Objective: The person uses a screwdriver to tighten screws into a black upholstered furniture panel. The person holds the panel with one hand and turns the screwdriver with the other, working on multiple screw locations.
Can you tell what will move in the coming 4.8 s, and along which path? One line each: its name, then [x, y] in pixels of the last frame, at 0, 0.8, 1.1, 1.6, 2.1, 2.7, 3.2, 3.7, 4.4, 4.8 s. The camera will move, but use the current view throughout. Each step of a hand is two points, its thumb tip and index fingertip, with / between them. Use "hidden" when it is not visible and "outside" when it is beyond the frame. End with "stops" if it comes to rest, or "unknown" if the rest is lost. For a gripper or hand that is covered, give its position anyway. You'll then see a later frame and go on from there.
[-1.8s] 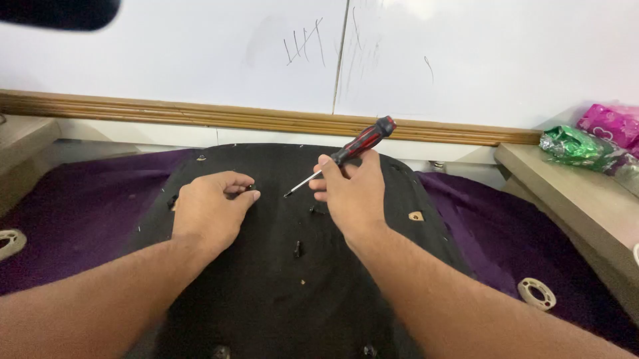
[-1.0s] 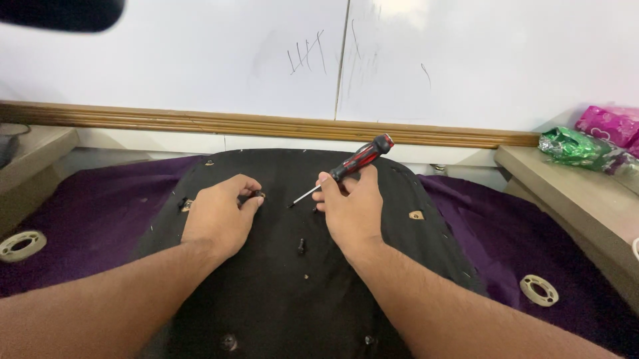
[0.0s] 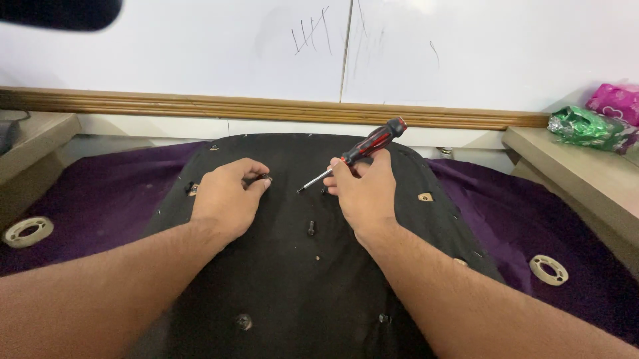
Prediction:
red and black screwdriver: [360, 152] [361, 151] [363, 150] [315, 120] [302, 122] [299, 114] [291, 118] [292, 121] [287, 128] [284, 123]
right hand: [336, 159]/[355, 154] [334, 159]/[353, 155] [346, 150]/[352, 154] [297, 134]/[315, 115] [286, 141]/[298, 127] [287, 115]/[312, 108] [273, 135]/[294, 135] [269, 132]/[290, 142] [266, 141]/[276, 134] [264, 141]/[275, 145]

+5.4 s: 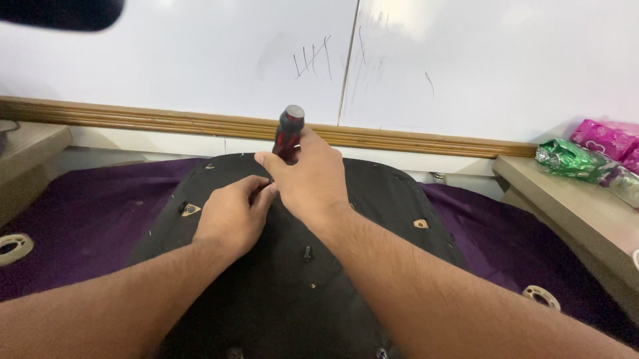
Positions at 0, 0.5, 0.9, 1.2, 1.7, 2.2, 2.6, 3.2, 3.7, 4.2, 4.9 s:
red and black screwdriver: [285, 143] [286, 146] [296, 142] [382, 162] [375, 184] [373, 184] [370, 185] [370, 184] [371, 184] [372, 186] [392, 191]
black screw: hidden hidden [262, 192] [255, 201] [259, 201] [263, 200] hidden hidden hidden hidden [292, 226]
left hand: [276, 188]/[269, 188] [272, 186]/[269, 190] [272, 193]/[264, 184] [262, 206]/[257, 198] [262, 206]/[254, 204] [261, 204]/[260, 202] [266, 203]/[260, 211] [264, 199]/[256, 199] [267, 198]/[260, 198] [266, 202]/[269, 192] [297, 231]/[305, 222]
right hand: [263, 158]/[284, 150] [269, 168]/[286, 160] [275, 157]/[285, 149] [361, 156]/[372, 157] [356, 182]/[365, 184] [356, 182]/[365, 185] [353, 183]/[360, 187] [354, 182]/[362, 185] [355, 182]/[364, 184] [358, 184]/[366, 182] [395, 174]/[393, 186]

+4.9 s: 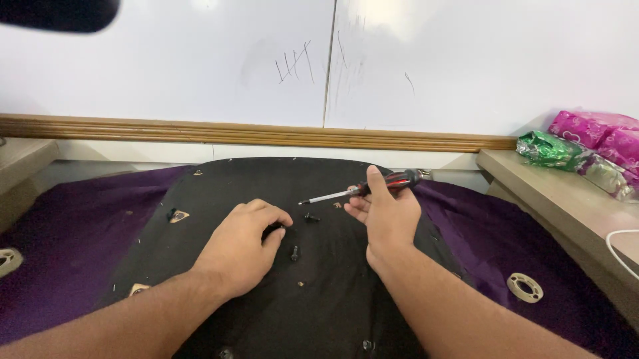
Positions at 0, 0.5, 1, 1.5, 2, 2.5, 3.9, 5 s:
red and black screwdriver: [371, 187] [421, 204] [421, 195] [410, 193] [383, 206] hidden [374, 247] [366, 214]
black screw: [310, 218] [310, 218] [310, 218] [310, 218] [310, 218] hidden [330, 200] [334, 202]
left hand: [279, 232]/[288, 222] [284, 235]/[284, 223] [306, 237]/[304, 204] [300, 229]/[299, 211] [306, 237]/[308, 214] [315, 244]/[315, 217] [329, 253]/[302, 211] [325, 253]/[304, 222]
right hand: [374, 171]/[373, 182] [423, 180]/[420, 191] [429, 180]/[426, 183] [414, 179]/[414, 182] [380, 187]/[408, 176] [345, 208]/[340, 197] [329, 193]/[334, 198] [343, 195]/[367, 189]

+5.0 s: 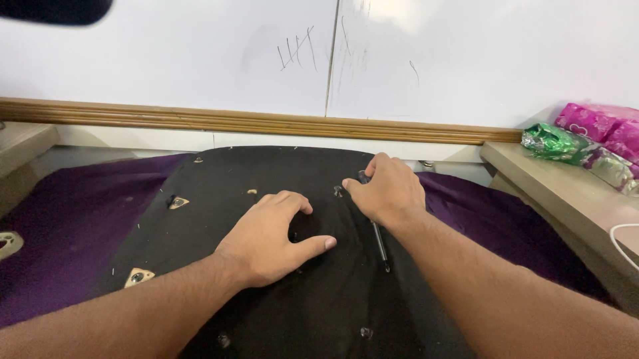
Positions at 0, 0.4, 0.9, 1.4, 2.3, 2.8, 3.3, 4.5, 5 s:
red and black screwdriver: [371, 204] [368, 182] [367, 119] [363, 123] [369, 122] [366, 126] [368, 126] [369, 127] [356, 125]
right hand: [348, 185]/[373, 179] [355, 167]/[367, 182] [362, 113]/[374, 102] [355, 119]/[368, 106] [343, 162]/[345, 160] [339, 166]/[346, 169] [342, 165]/[345, 165] [341, 171]/[343, 172] [339, 169]/[339, 171]

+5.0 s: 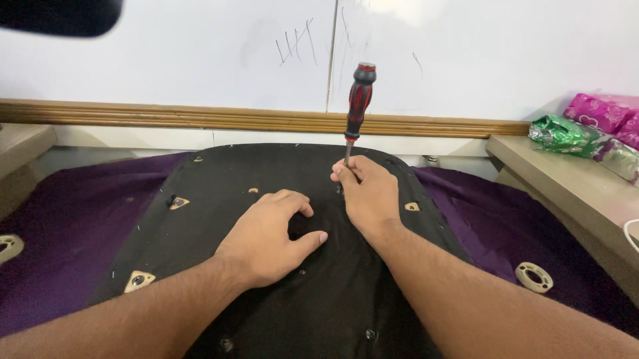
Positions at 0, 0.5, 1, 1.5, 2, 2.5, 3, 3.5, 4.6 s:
red and black screwdriver: [353, 123] [355, 121] [363, 127] [359, 122] [360, 121] [357, 120] [364, 129] [366, 125] [370, 136]
left hand: [319, 239]/[308, 213] [320, 236]/[308, 215] [316, 222]/[305, 220] [317, 225]/[306, 217] [316, 226]/[306, 217] [316, 227]/[306, 218] [315, 227]/[305, 216] [325, 233]/[306, 214] [325, 236]/[306, 215]

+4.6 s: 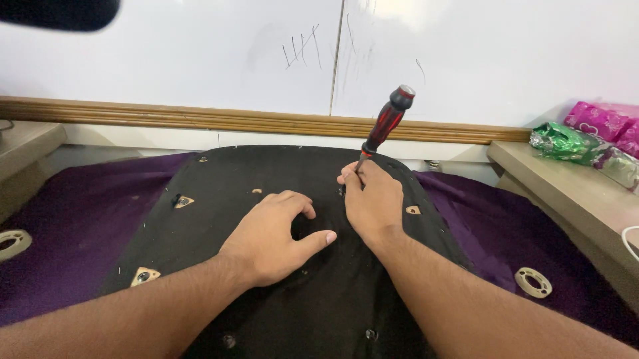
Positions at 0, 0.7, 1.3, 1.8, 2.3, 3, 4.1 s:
red and black screwdriver: [375, 140] [299, 151] [247, 181] [265, 175] [273, 176] [275, 184] [277, 185]
left hand: [329, 238]/[310, 217] [313, 203]/[285, 150] [288, 183]/[276, 189] [283, 203]/[284, 202] [285, 214]/[289, 210] [277, 225]/[280, 220] [278, 227]/[285, 215]
right hand: [348, 169]/[348, 173] [302, 181]/[300, 181] [358, 167]/[359, 160] [344, 189]/[350, 189] [340, 188]/[349, 189] [339, 190]/[344, 184] [344, 188]/[352, 188]

